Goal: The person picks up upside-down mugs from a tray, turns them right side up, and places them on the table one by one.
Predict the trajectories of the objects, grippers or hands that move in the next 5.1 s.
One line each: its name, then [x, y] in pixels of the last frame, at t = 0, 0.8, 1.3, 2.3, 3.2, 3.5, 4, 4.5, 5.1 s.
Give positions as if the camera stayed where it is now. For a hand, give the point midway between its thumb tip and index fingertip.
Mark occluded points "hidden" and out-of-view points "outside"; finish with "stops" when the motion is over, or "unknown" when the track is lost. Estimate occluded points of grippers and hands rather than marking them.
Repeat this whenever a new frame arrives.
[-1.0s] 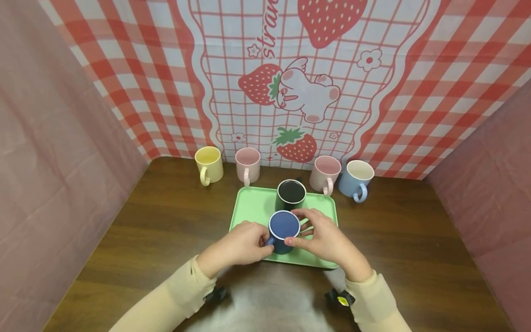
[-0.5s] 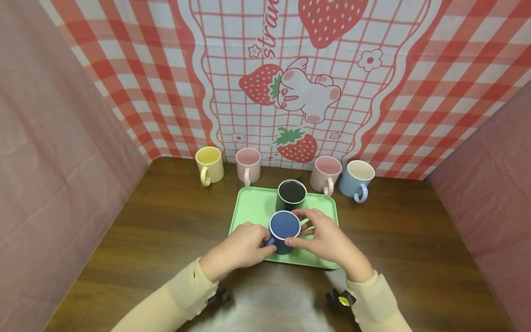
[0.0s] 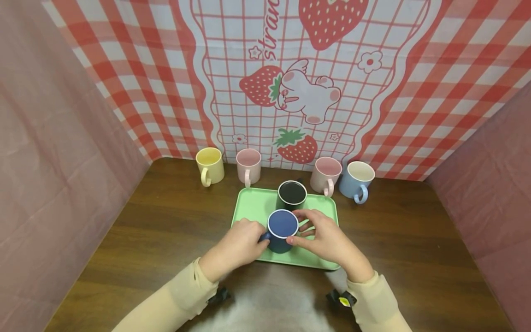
dark blue mug: [282, 231] [277, 227] [278, 228] [276, 197] [282, 201] [283, 200] stops
left hand: [267, 241] [263, 235] [259, 232] [269, 214] [277, 219] [279, 218] [281, 217] [283, 216] [288, 221]
right hand: [295, 227] [296, 226] [298, 223] [305, 218] [301, 224] [302, 220] [304, 219] [295, 221] [290, 220]

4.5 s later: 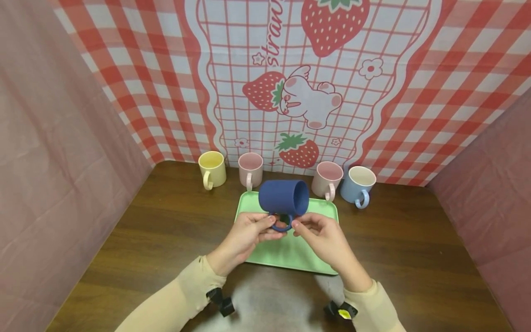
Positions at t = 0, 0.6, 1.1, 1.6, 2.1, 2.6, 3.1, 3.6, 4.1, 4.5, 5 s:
dark blue mug: [284, 198] [283, 199] [284, 199] [285, 200] [285, 200] [286, 200] [289, 196] [305, 173] [308, 152] [309, 149] [303, 155]
left hand: [285, 219] [289, 224] [291, 228] [294, 232] [294, 234] [294, 234] [288, 227] [271, 210] [265, 204] [275, 199] [294, 199]
right hand: [297, 224] [291, 223] [290, 225] [291, 226] [291, 227] [291, 226] [297, 221] [311, 194] [312, 169] [311, 163] [308, 168]

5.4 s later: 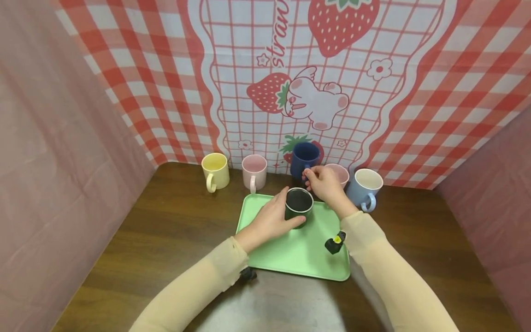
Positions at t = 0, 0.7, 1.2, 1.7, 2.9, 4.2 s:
dark blue mug: [304, 161] [303, 164] [303, 170] [302, 173] stops
black mug: [299, 207] [296, 212] [289, 218] stops
left hand: [301, 200] [301, 206] [295, 212] stops
right hand: [309, 173] [309, 176] [307, 182] [307, 186] [306, 189] [313, 193]

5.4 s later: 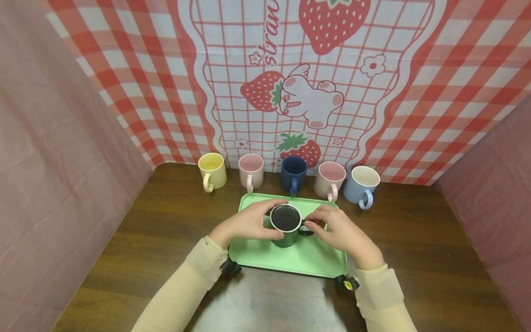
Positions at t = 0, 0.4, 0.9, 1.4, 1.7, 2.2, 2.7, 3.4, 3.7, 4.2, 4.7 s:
black mug: [285, 225] [285, 225] [284, 224] [286, 220] [285, 216] [293, 202] [292, 198] [303, 188] [304, 186] [300, 184] [298, 184]
left hand: [290, 217] [290, 217] [290, 216] [290, 202] [282, 189] [279, 187] [281, 192] [295, 206] [298, 208] [302, 210] [302, 211]
right hand: [310, 223] [308, 228] [308, 223] [313, 212] [314, 208] [317, 205] [310, 208] [310, 207] [305, 204] [301, 207] [296, 210]

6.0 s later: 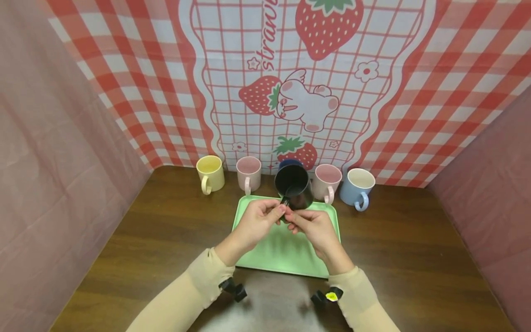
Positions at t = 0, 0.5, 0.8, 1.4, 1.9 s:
black mug: [294, 187] [274, 177] [237, 162] [176, 156] [177, 164]
left hand: [292, 209] [272, 198] [238, 181] [183, 165] [183, 170]
right hand: [291, 215] [292, 213] [311, 215] [344, 225] [356, 229]

